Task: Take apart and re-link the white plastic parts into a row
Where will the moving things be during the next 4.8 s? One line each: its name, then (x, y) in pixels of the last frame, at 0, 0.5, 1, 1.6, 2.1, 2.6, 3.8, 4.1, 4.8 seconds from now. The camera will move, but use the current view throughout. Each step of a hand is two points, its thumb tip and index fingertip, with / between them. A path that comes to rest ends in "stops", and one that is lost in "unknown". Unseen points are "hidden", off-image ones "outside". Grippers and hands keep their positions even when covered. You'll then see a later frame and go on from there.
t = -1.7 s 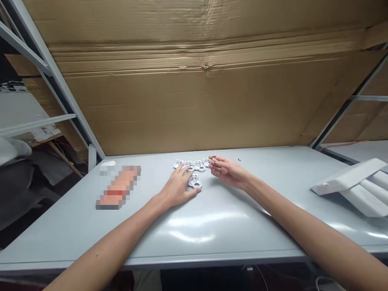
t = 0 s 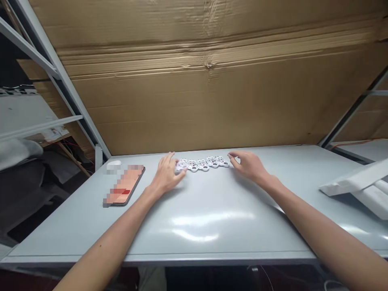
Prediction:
white plastic ring part: (184, 164) (184, 164) (184, 164) (183, 166) (181, 169) (194, 174) (199, 180) (203, 180) (205, 180)
left hand: (186, 170)/(180, 165) (174, 169)/(172, 162) (176, 170)/(175, 158) (182, 172)/(185, 170) (184, 175)/(185, 162) (200, 184)/(196, 166) (201, 188)/(198, 175) (200, 186)/(200, 178) (201, 187)/(200, 179)
right hand: (231, 159)/(226, 161) (211, 178)/(205, 182) (209, 182)/(205, 185) (207, 184)/(204, 188) (207, 184)/(204, 187) (208, 181)/(203, 183) (214, 185)/(211, 183) (211, 183)/(206, 181) (207, 176)/(205, 180)

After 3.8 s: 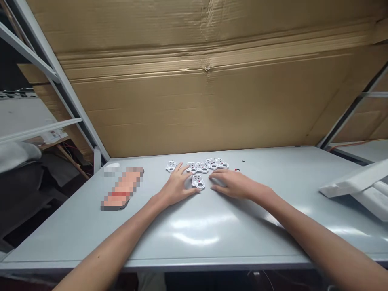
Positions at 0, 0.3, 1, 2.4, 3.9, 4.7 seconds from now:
white plastic ring part: (198, 182) (202, 183) (203, 183) (202, 184) (186, 176) (180, 168)
small red wire piece: hidden hidden hidden (211, 165) (235, 166) (234, 165)
left hand: (200, 191)/(197, 177) (199, 189)/(199, 181) (200, 189)/(199, 181) (200, 191)/(198, 182) (190, 181)/(192, 175) (182, 173)/(180, 164)
right hand: (213, 187)/(211, 185) (210, 185)/(205, 183) (206, 178)/(204, 183) (218, 164)/(211, 162) (238, 166)/(235, 169) (236, 167)/(234, 170)

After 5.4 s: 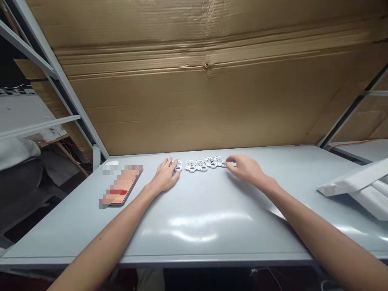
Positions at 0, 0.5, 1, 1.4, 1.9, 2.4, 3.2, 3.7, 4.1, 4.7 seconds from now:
white plastic ring part: (191, 166) (191, 166) (190, 166) (195, 179) (199, 180) (201, 183) (202, 184) (201, 181) stops
small red wire piece: hidden hidden hidden hidden hidden hidden (215, 161) (210, 164) (222, 161) (236, 159)
left hand: (179, 171)/(178, 161) (180, 171)/(181, 163) (192, 180)/(197, 176) (196, 181)/(198, 176) (199, 186)/(199, 179) (201, 189)/(201, 184) (201, 190)/(199, 185) (197, 186)/(198, 176) stops
right hand: (228, 164)/(226, 165) (207, 181)/(203, 182) (204, 187)/(199, 187) (206, 181)/(201, 181) (207, 181)/(202, 181) (207, 178)/(201, 181) (222, 162)/(220, 156) (212, 163)/(208, 164) (223, 149)/(221, 155) (238, 161)/(236, 164)

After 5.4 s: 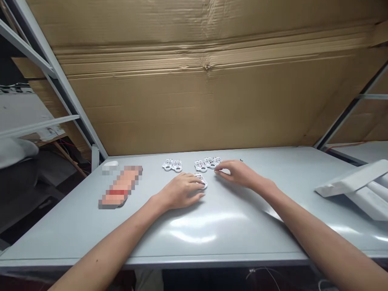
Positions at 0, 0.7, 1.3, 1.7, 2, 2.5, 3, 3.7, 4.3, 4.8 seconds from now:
white plastic ring part: (201, 181) (189, 167) (188, 165) stops
white plastic ring part: (201, 166) (201, 166) (201, 166) (201, 166) (201, 166) (196, 176) (198, 181) (201, 182) stops
left hand: (203, 194)/(207, 190) (192, 185)/(195, 173) (192, 183)/(193, 170) (192, 183)/(192, 170) (192, 183)/(192, 170) (191, 182)/(192, 171) (199, 190)/(198, 178) stops
right hand: (220, 172)/(216, 175) (210, 182)/(206, 184) (209, 182)/(204, 183) (207, 181)/(202, 181) (203, 184)/(197, 175) (204, 185)/(198, 186) (204, 186)/(198, 188) (207, 182)/(199, 184) (206, 182)/(200, 183) (205, 179)/(201, 182)

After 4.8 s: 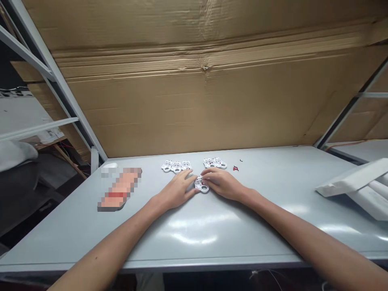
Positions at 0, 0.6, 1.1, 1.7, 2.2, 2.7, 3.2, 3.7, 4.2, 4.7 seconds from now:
white plastic ring part: (201, 184) (202, 184) (202, 185) (202, 184) (202, 186) (201, 182) (198, 169) (196, 167) stops
white plastic ring part: (209, 162) (209, 162) (209, 162) (209, 162) (209, 162) (209, 162) (209, 162) (208, 164) (210, 171) (209, 171)
small red wire piece: hidden (206, 176) (213, 164) (213, 167) hidden hidden hidden hidden hidden hidden
left hand: (199, 190)/(198, 178) (199, 189)/(199, 179) (199, 189)/(199, 179) (199, 189)/(199, 179) (199, 190)/(204, 184) (204, 205)/(207, 196) (202, 191)/(200, 175) (197, 186)/(197, 175) (201, 195)/(201, 191) (195, 188)/(195, 181)
right hand: (205, 180)/(200, 183) (209, 176)/(204, 180) (213, 164)/(209, 160) (218, 159)/(210, 161) (231, 161)/(221, 156) (231, 156)/(223, 154) (226, 158)/(219, 156) (215, 171)/(209, 167) (214, 170)/(210, 169) (211, 176)/(207, 173)

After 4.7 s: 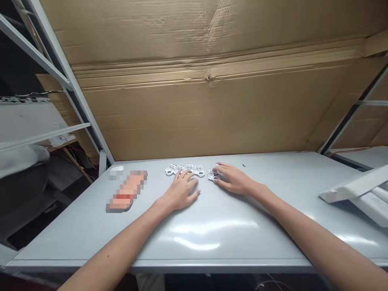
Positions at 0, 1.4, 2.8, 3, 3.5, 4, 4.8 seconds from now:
white plastic ring part: (213, 175) (203, 190) stops
small red wire piece: hidden hidden (217, 164) (213, 165) (215, 170) (225, 171) (238, 173)
left hand: (199, 191)/(199, 185) (206, 199)/(203, 186) (204, 195)/(202, 185) (205, 195)/(202, 187) (205, 196)/(201, 188) (204, 196)/(201, 188) (199, 194)/(193, 173)
right hand: (214, 180)/(211, 177) (207, 187)/(202, 191) (218, 167)/(216, 165) (220, 163)/(215, 166) (214, 168)/(210, 171) unknown

